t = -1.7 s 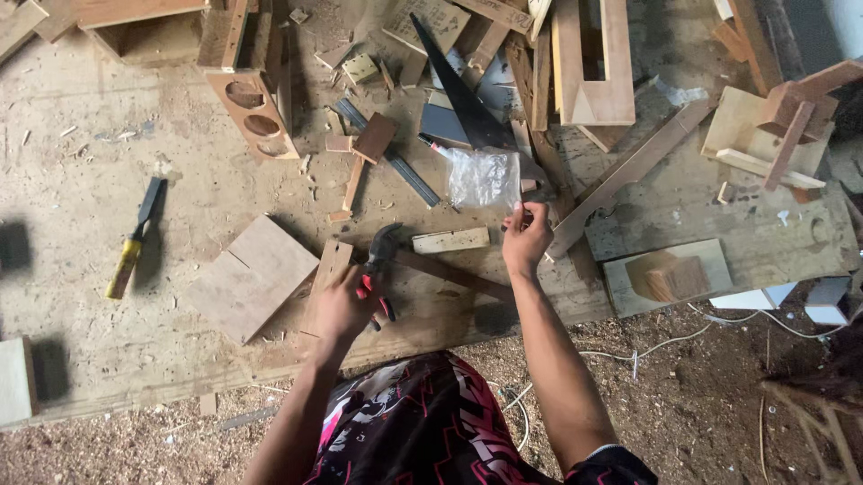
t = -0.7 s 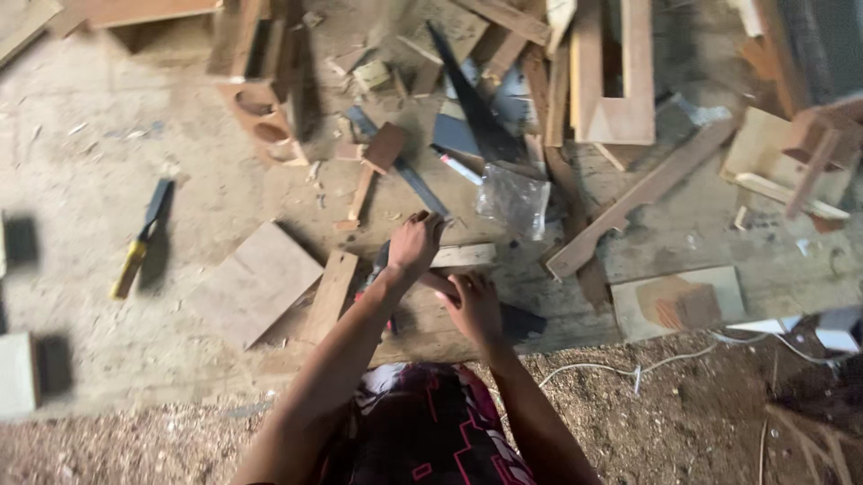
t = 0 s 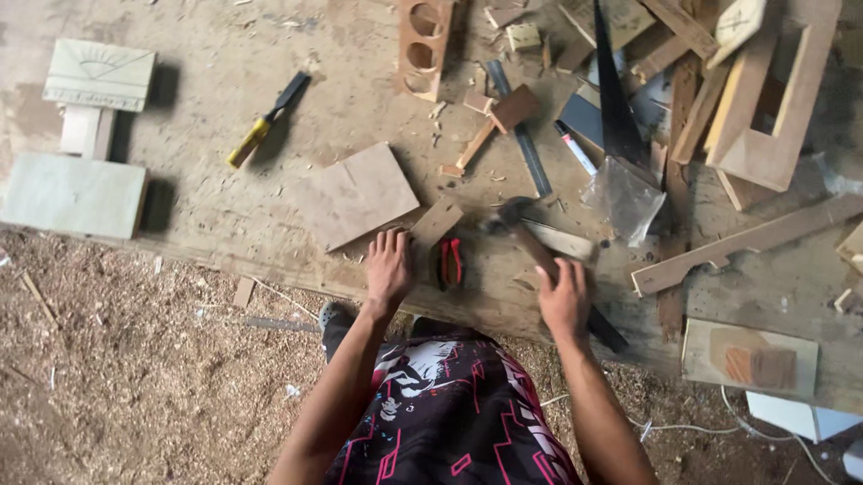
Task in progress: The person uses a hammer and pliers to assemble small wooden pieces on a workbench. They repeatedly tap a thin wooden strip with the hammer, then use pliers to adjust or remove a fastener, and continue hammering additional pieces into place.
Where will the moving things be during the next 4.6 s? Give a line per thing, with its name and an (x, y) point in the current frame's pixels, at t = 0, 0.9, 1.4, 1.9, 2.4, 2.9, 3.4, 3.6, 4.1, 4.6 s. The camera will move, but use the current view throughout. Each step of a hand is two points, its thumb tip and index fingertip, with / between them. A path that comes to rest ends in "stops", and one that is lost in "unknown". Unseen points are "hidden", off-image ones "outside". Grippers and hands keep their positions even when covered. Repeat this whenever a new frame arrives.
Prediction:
claw hammer with wooden handle: (553, 269) (582, 286) (582, 286) (582, 286) (582, 282) (582, 273) (583, 272) (584, 273) (528, 278) (446, 305)
red-handled pliers: (450, 260) (505, 239) (512, 246) (519, 254) stops
thin brown wooden strip: (423, 234) (416, 250) (408, 254) (405, 262) (415, 256) (410, 260) (402, 263) stops
small pale wooden block: (560, 241) (566, 266) stops
left hand: (409, 252)/(406, 235) (407, 261)/(406, 237) (412, 261)/(412, 248) (412, 280)/(411, 267) (378, 269)/(377, 254) (380, 272)/(380, 258) stops
right hand: (539, 269)/(557, 261) (498, 263)/(521, 250) (443, 252)/(440, 230) (416, 270)/(419, 262) (551, 253)/(569, 242) (561, 254)/(579, 239) (564, 253)/(581, 240) (564, 254)/(582, 243) (520, 265)/(531, 246) (430, 291)/(432, 273)

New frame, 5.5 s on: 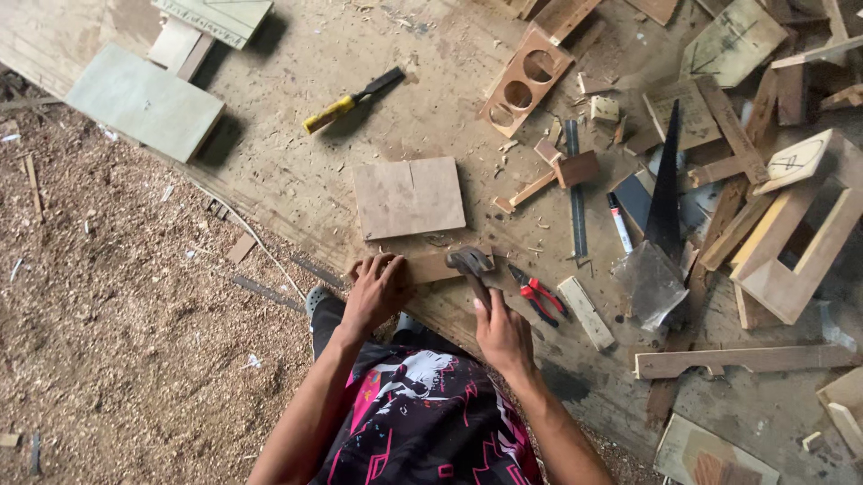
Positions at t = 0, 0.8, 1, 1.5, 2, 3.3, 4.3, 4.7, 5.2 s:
claw hammer with wooden handle: (494, 310) (505, 294) (499, 289) (499, 287) (506, 290) (534, 312) (465, 225) (472, 212) (486, 200)
thin brown wooden strip: (440, 265) (484, 249) (484, 249) (485, 246) (484, 244) (447, 231) (423, 199) stops
pinkish plywood board with a slit: (409, 198) (409, 198) (409, 198) (409, 198) (409, 198) (339, 199) (290, 189) stops
left hand: (411, 292)/(402, 257) (450, 269)/(432, 221) (450, 270)/(430, 222) (450, 269)/(438, 229) (446, 269)/(441, 235) (431, 238)/(441, 207) (419, 217)/(410, 186) stops
right hand: (478, 303)/(485, 296) (488, 285)/(497, 284) (489, 280)/(496, 279) (487, 278)/(502, 272) (493, 283)/(503, 285) (519, 305)/(525, 301) (461, 226)/(475, 232) (469, 212)/(483, 216) (482, 203)/(494, 209)

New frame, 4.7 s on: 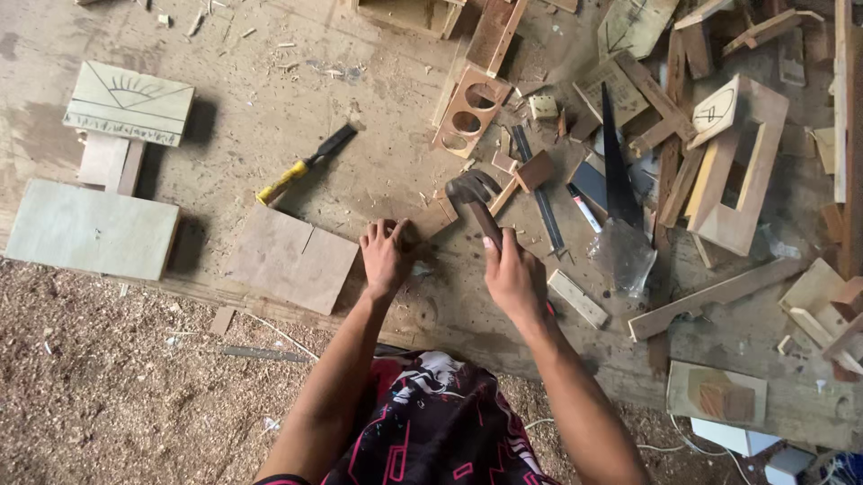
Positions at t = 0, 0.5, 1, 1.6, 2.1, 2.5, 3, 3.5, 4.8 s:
claw hammer with wooden handle: (499, 244) (512, 232) (501, 243) (498, 254) (478, 265) (530, 251) (533, 257) (477, 257) (515, 308)
right hand: (486, 239)/(496, 237) (496, 229)/(507, 230) (487, 236)/(496, 237) (486, 248)/(498, 248) (465, 260)/(477, 257) (509, 247)/(520, 245) (518, 252)/(525, 251) (460, 242)/(474, 235) (494, 279)/(508, 289)

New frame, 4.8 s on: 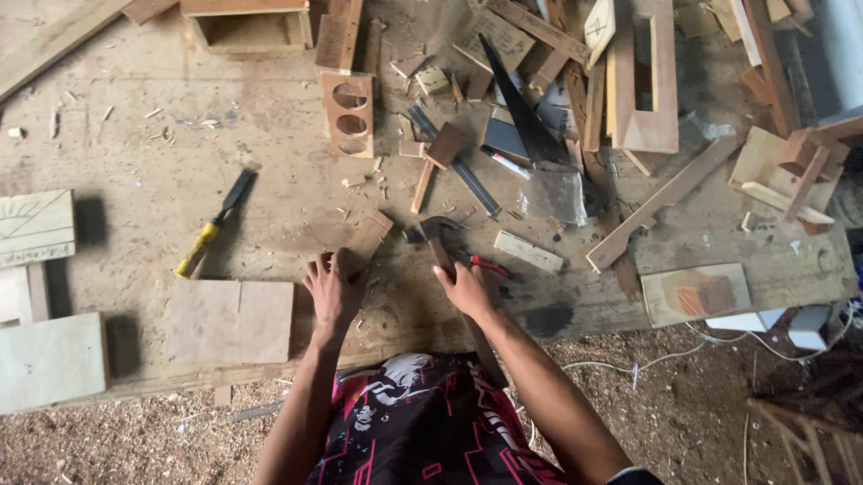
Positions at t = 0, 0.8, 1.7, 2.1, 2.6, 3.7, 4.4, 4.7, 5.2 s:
left hand: (366, 275)/(343, 249) (353, 278)/(345, 269) (375, 296)/(382, 294) (361, 290)/(368, 290) (353, 286)/(329, 277) (320, 256)/(322, 248) (331, 264)/(330, 255) (333, 265)/(332, 256) (337, 269)/(333, 254)
right hand: (438, 268)/(456, 272) (483, 218)/(487, 217) (386, 292)/(392, 292) (388, 304)/(392, 306) (440, 296)/(454, 285) (450, 274)/(464, 249) (448, 278)/(462, 254) (449, 278)/(463, 256) (441, 276)/(450, 276)

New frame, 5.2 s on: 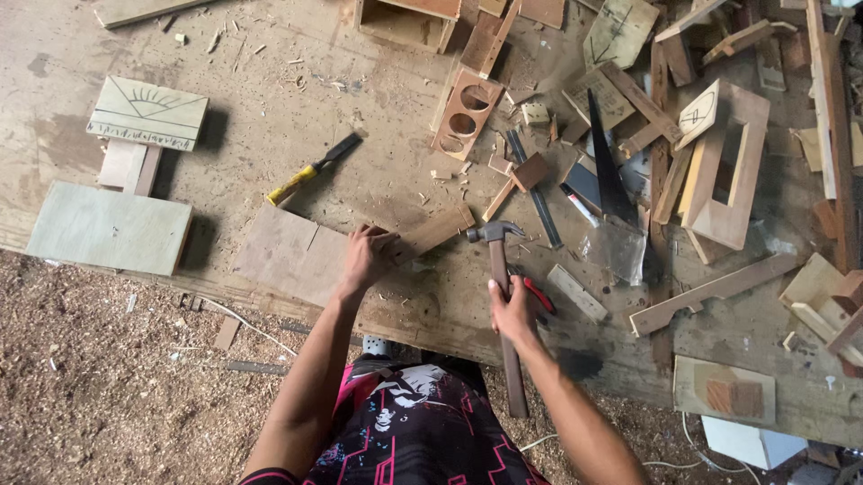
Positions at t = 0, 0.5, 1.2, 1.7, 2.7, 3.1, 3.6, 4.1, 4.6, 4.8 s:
claw hammer with wooden handle: (506, 307) (458, 285) (446, 285) (447, 285) (446, 281) (456, 271) (501, 291) (512, 284) (495, 268) (491, 273)
left hand: (399, 248)/(399, 234) (391, 252)/(400, 233) (394, 249)/(399, 239) (398, 248)/(398, 242) (400, 264)/(390, 243) (401, 273)/(387, 252) (427, 251)/(451, 244) (423, 245)/(417, 214) (420, 244)/(416, 210) (418, 255)/(408, 211)
right hand: (490, 284)/(496, 288) (448, 282)/(456, 271) (438, 287)/(446, 273) (438, 286)/(446, 274) (439, 287)/(448, 278) (449, 276)/(456, 271) (492, 295)/(500, 292) (501, 286)/(509, 288) (485, 268)/(497, 266) (481, 278)/(496, 271)

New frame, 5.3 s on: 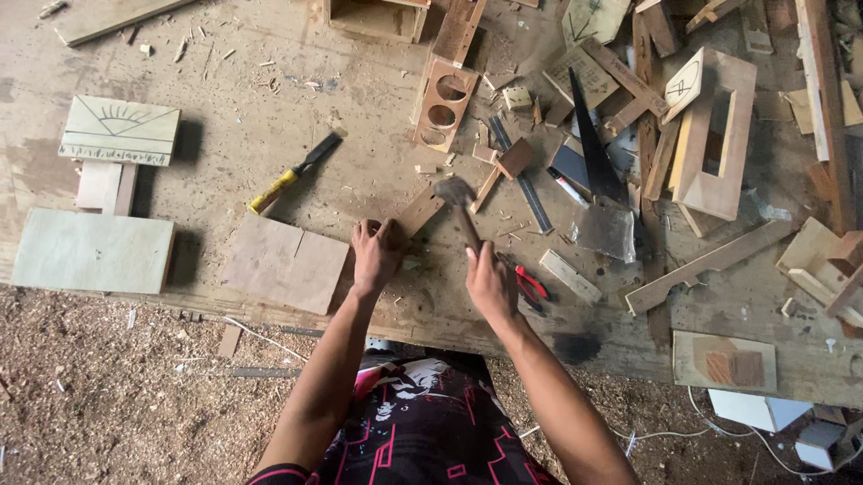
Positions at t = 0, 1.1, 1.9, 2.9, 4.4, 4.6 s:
claw hammer with wooden handle: (476, 248) (466, 252) (497, 233) (485, 267) stops
thin brown wooden strip: (414, 216) (409, 222) (406, 216) (315, 265) (328, 258) (330, 256)
left hand: (403, 250)/(390, 219) (404, 247)/(390, 222) (404, 239)/(396, 239) (325, 291)/(293, 277) (346, 286)/(300, 282) (348, 285)/(306, 278)
right hand: (468, 251)/(480, 251) (459, 245)/(471, 248) (489, 237)/(500, 243) (477, 272)/(488, 273) (479, 275)/(494, 264) (479, 276)/(494, 265)

